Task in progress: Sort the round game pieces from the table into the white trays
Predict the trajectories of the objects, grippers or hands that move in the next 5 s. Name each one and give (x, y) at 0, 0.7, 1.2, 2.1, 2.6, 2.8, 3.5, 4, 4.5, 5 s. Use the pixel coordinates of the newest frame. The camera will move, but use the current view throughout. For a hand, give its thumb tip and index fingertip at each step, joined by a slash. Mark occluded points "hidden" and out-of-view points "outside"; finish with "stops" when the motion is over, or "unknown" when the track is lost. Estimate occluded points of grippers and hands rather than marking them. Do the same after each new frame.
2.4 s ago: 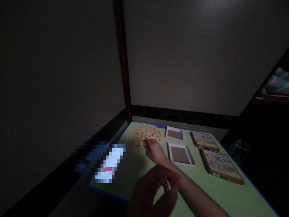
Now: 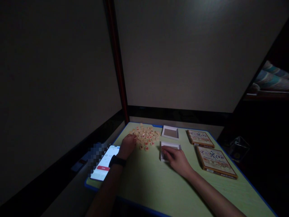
left hand: (135, 138)/(137, 138) (138, 138)/(140, 138) (135, 136)/(137, 135) (131, 139)/(133, 137) (135, 140)/(137, 141) (137, 146)/(140, 144) (138, 145)/(138, 144) (137, 135)/(138, 134) (136, 137)/(137, 134) (139, 139)/(137, 135)
right hand: (165, 152)/(160, 149) (166, 155)/(159, 152) (166, 156)/(159, 152) (168, 153)/(163, 150) (147, 145)/(142, 146) (145, 144)/(142, 145) (146, 142)/(140, 144) (145, 144)/(142, 146) (145, 144)/(144, 147) (140, 143)/(137, 141)

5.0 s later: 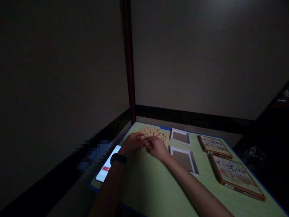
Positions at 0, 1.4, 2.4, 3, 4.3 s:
left hand: (146, 141)/(144, 136) (142, 140)/(143, 138) (148, 142)/(151, 142) (142, 136)/(145, 132) (143, 137)/(144, 134)
right hand: (147, 146)/(144, 143) (152, 144)/(151, 145) (158, 145)/(151, 143) (152, 144)/(148, 144) (155, 144)/(148, 142)

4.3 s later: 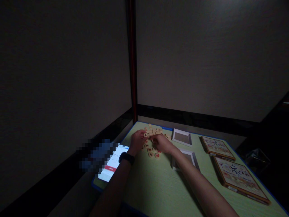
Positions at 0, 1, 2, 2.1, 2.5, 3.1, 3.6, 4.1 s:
left hand: (145, 137)/(146, 134) (146, 140)/(148, 139) (141, 145)/(145, 143) (141, 146)/(144, 144) (141, 142)/(144, 141) (140, 146)/(143, 145) stops
right hand: (156, 144)/(150, 142) (158, 146)/(155, 146) (156, 146)/(155, 149) (159, 143)/(157, 147) (168, 139)/(165, 141) (167, 143)/(163, 144) (162, 142)/(159, 141) (168, 145)/(163, 145)

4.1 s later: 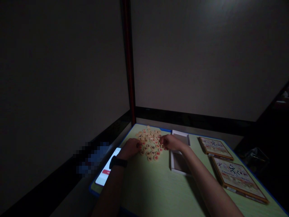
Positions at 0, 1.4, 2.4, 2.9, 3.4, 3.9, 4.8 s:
left hand: (139, 148)/(141, 148) (137, 145)/(143, 143) (138, 143)/(141, 143) (137, 143)/(140, 144) (137, 144)/(141, 145) (138, 145)/(141, 146) (138, 142)/(141, 140)
right hand: (167, 146)/(162, 146) (167, 146)/(164, 147) (168, 143)/(163, 143) (169, 143)/(166, 146) (169, 143)/(165, 145) (168, 137)/(167, 138) (159, 136)/(159, 132)

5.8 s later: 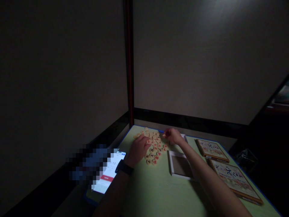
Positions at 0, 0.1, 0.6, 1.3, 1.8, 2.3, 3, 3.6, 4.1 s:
round wooden game piece: (149, 142) (149, 145) (150, 148) (149, 147) (149, 147) (160, 155) (162, 158) hidden hidden
round wooden game piece: (164, 136) (163, 140) (162, 143) hidden hidden hidden hidden hidden hidden
left hand: (149, 145)/(151, 141) (150, 148)/(152, 143) (150, 150)/(152, 149) (149, 149)/(152, 147) (149, 148)/(152, 146) (162, 159)/(161, 155) (164, 158)/(162, 152) (134, 143)/(137, 143) (133, 142)/(137, 140)
right hand: (164, 138)/(163, 137) (165, 141)/(163, 140) (166, 144)/(161, 145) (168, 144)/(164, 143) (169, 141)/(163, 141) (168, 143)/(164, 145) (162, 141)/(156, 139) (142, 142)/(137, 142) unknown

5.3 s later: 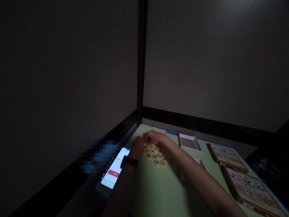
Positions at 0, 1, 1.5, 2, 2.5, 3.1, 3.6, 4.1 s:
left hand: (142, 144)/(146, 143) (143, 145)/(147, 142) (142, 144)/(145, 141) (143, 144)/(147, 141) (142, 143)/(146, 141) (151, 140)/(153, 136) (148, 138)/(150, 135) (145, 139)/(145, 137)
right hand: (151, 142)/(144, 144) (160, 144)/(155, 146) (159, 144)/(154, 147) (159, 138)/(154, 137) (149, 142)/(148, 137) (148, 138)/(147, 133) (151, 135)/(151, 133) (154, 134)/(154, 131)

